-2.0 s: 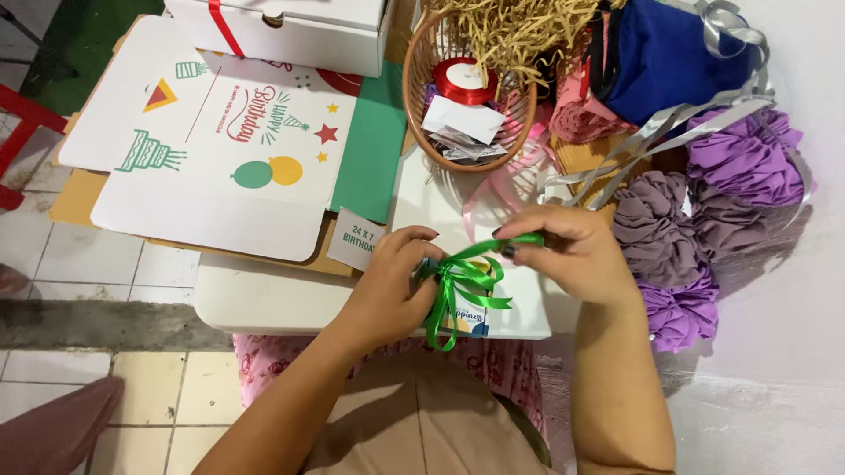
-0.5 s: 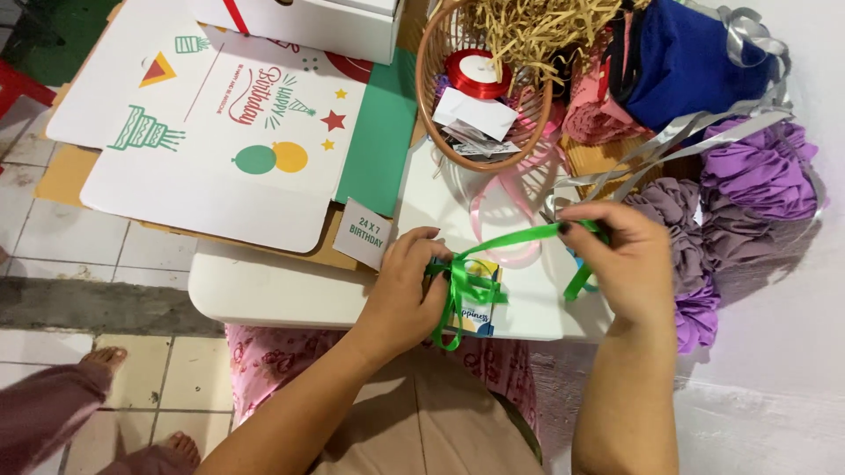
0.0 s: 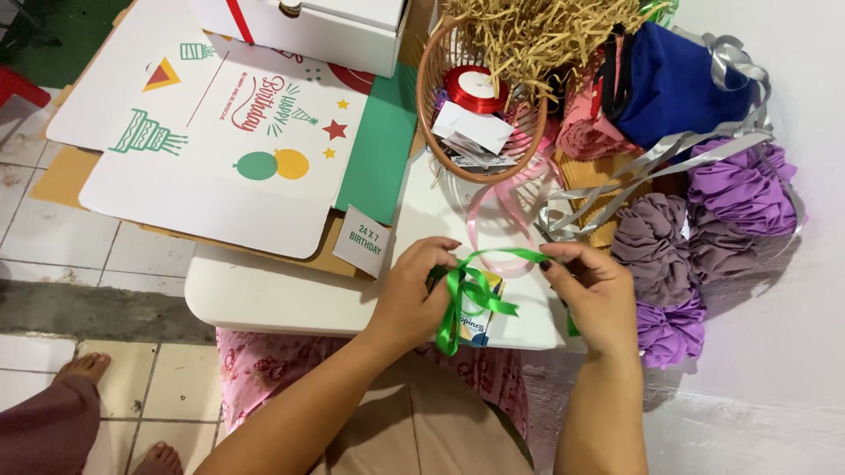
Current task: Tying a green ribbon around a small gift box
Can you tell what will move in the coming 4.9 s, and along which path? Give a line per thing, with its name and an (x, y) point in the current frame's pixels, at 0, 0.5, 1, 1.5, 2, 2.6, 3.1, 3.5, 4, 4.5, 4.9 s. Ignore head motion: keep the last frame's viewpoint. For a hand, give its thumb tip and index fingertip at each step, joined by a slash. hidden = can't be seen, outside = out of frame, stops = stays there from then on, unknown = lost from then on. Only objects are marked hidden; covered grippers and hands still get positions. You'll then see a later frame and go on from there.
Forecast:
small printed gift box: (466, 307) (464, 305) (466, 306) (465, 306) (465, 303) (468, 297) (433, 287) (446, 302) (462, 304) stops
green satin ribbon: (463, 280) (458, 282) (462, 282) (459, 284) (461, 275) (463, 274) (440, 262) (458, 281) (473, 284) (480, 283) (488, 281)
left hand: (450, 273)/(452, 271) (449, 264)/(452, 269) (450, 263)/(452, 269) (450, 265)/(453, 269) (447, 262)/(452, 261) (485, 346)/(435, 265) (425, 333)/(405, 244) (426, 349)/(444, 251) (453, 358)/(455, 257) (463, 334)/(481, 272) (466, 286)/(477, 276)
right hand: (542, 265)/(545, 251) (575, 295)/(572, 283) (533, 231)/(534, 215) (494, 254)/(463, 237) (492, 261)/(486, 254) (508, 313)/(497, 258) (570, 294)/(566, 279) (490, 285)/(484, 252) (504, 280)/(506, 243) (546, 283)/(564, 261) (482, 329)/(486, 336)

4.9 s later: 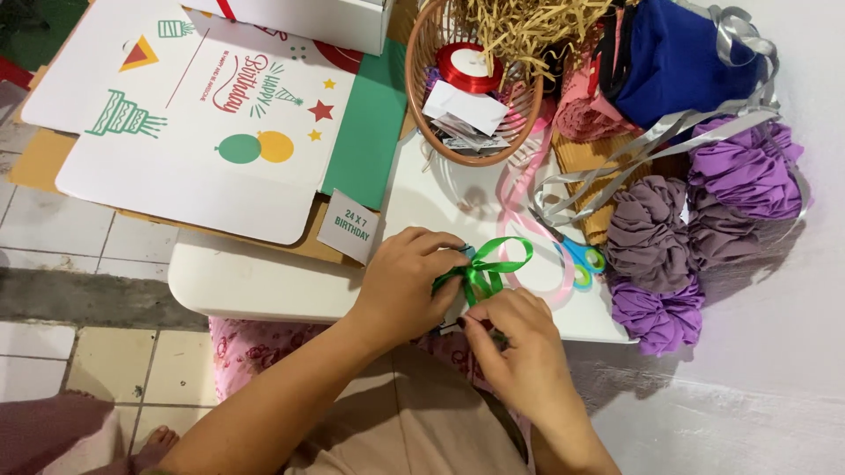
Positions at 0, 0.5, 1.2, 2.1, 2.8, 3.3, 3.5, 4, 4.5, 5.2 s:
right hand: (469, 318)/(474, 326) (478, 284)/(484, 279) (466, 294)/(486, 283) (497, 334)/(473, 328) (499, 261)/(502, 217) (443, 303)/(460, 294) (454, 304)/(458, 310) (469, 323)/(474, 338) (495, 252)/(457, 243) (495, 242)/(497, 248)

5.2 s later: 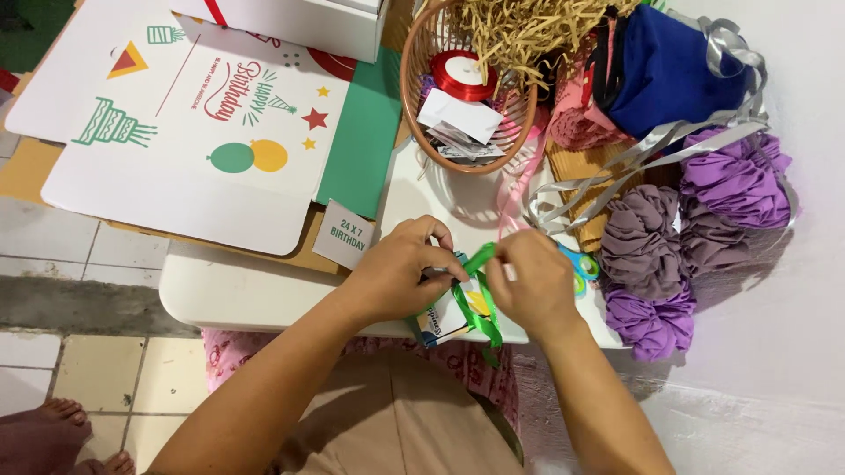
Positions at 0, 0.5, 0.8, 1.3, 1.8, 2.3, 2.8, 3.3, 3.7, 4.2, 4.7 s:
left hand: (447, 281)/(461, 283) (448, 281)/(461, 284) (448, 279)/(460, 283) (446, 280)/(458, 283) (443, 288)/(446, 289) (454, 288)/(438, 287) (459, 275)/(457, 251) (453, 257)/(459, 264) (449, 302)/(416, 307) (455, 292)/(447, 298) (463, 267)/(461, 265)
right hand: (493, 251)/(495, 257) (512, 266)/(499, 258) (491, 273)/(487, 269) (529, 262)/(522, 258) (492, 340)/(490, 317) (505, 308)/(520, 310) (503, 344)/(489, 333) (469, 359)/(465, 355) (485, 339)/(485, 341) (480, 281)/(476, 271) (485, 259)/(491, 251)

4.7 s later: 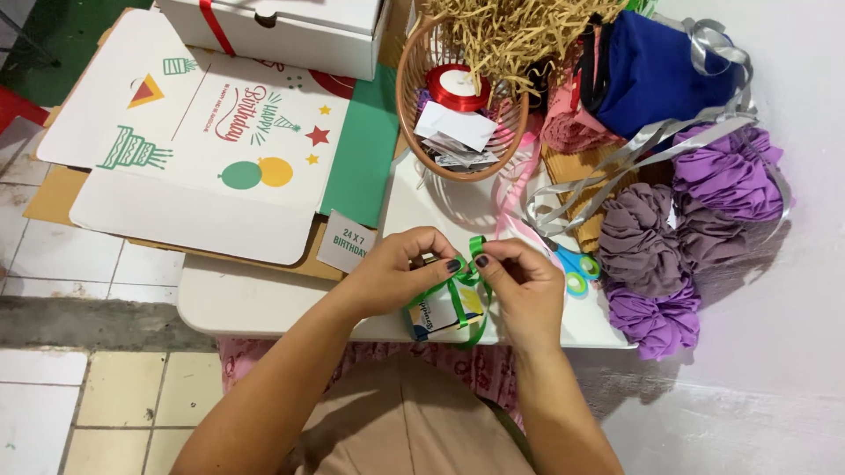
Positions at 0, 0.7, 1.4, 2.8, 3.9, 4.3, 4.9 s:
green satin ribbon: (467, 276) (461, 278) (461, 280) (459, 272) (460, 280) (470, 281) (438, 282)
left hand: (456, 267)/(456, 266) (436, 272)/(431, 267) (440, 280)/(455, 270) (434, 283)/(453, 282) (443, 284)/(444, 284) (453, 291)/(455, 287) (437, 281)/(440, 259)
right hand: (479, 260)/(484, 251) (478, 278)/(485, 258) (475, 268)/(480, 264) (438, 311)/(437, 308) (471, 293)/(472, 287) (476, 274)/(482, 270) (440, 278)/(436, 272)

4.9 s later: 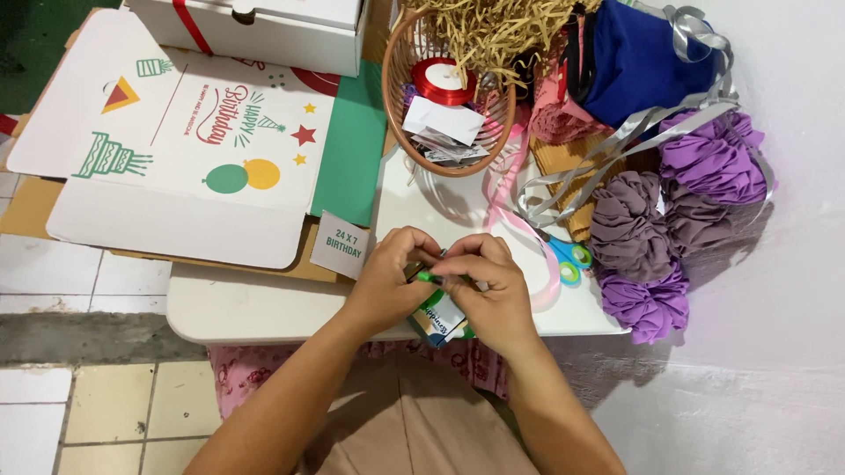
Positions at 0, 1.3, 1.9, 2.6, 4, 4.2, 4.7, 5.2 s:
green satin ribbon: (436, 278) (446, 273) (451, 277) (442, 275) (455, 271) stops
left hand: (434, 277)/(436, 256) (432, 284)/(432, 282) (439, 284)/(432, 286) (416, 262)/(427, 256) (439, 273)/(446, 281) (442, 282)/(444, 277) (442, 280)/(444, 276) (439, 273)/(441, 277)
right hand: (437, 274)/(433, 268) (461, 266)/(454, 276) (465, 273)/(449, 262) (463, 282)/(473, 275) (457, 272)/(459, 276) (460, 268)/(464, 274) (460, 267)/(464, 272) (460, 301)/(450, 300)

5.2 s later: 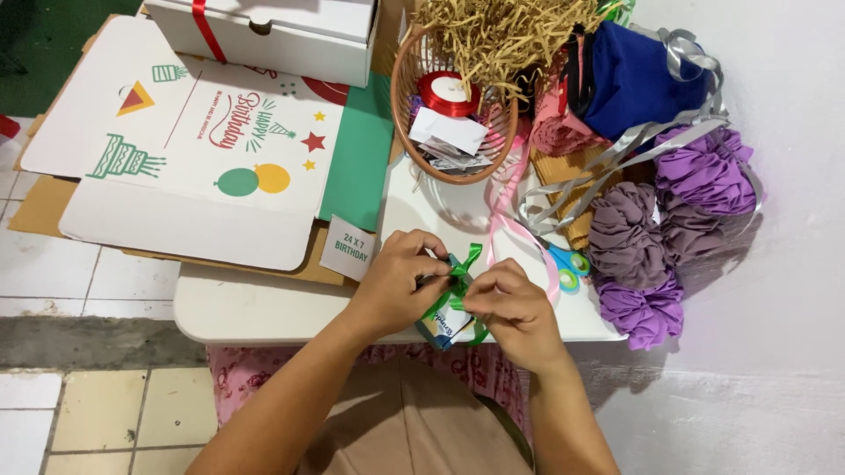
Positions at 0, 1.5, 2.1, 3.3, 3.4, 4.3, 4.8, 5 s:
left hand: (445, 277)/(447, 281) (444, 269)/(446, 270) (441, 266)/(445, 266) (441, 268)/(445, 267) (442, 268)/(445, 266) (440, 267)/(441, 266) (436, 263)/(437, 262) (433, 266)/(440, 263)
right hand: (466, 305)/(457, 303) (465, 268)/(468, 266) (491, 269)/(489, 273) (453, 280)/(450, 277) (453, 275)/(442, 276) (453, 258)/(452, 250) (455, 262)/(447, 262) (460, 264)/(458, 251)

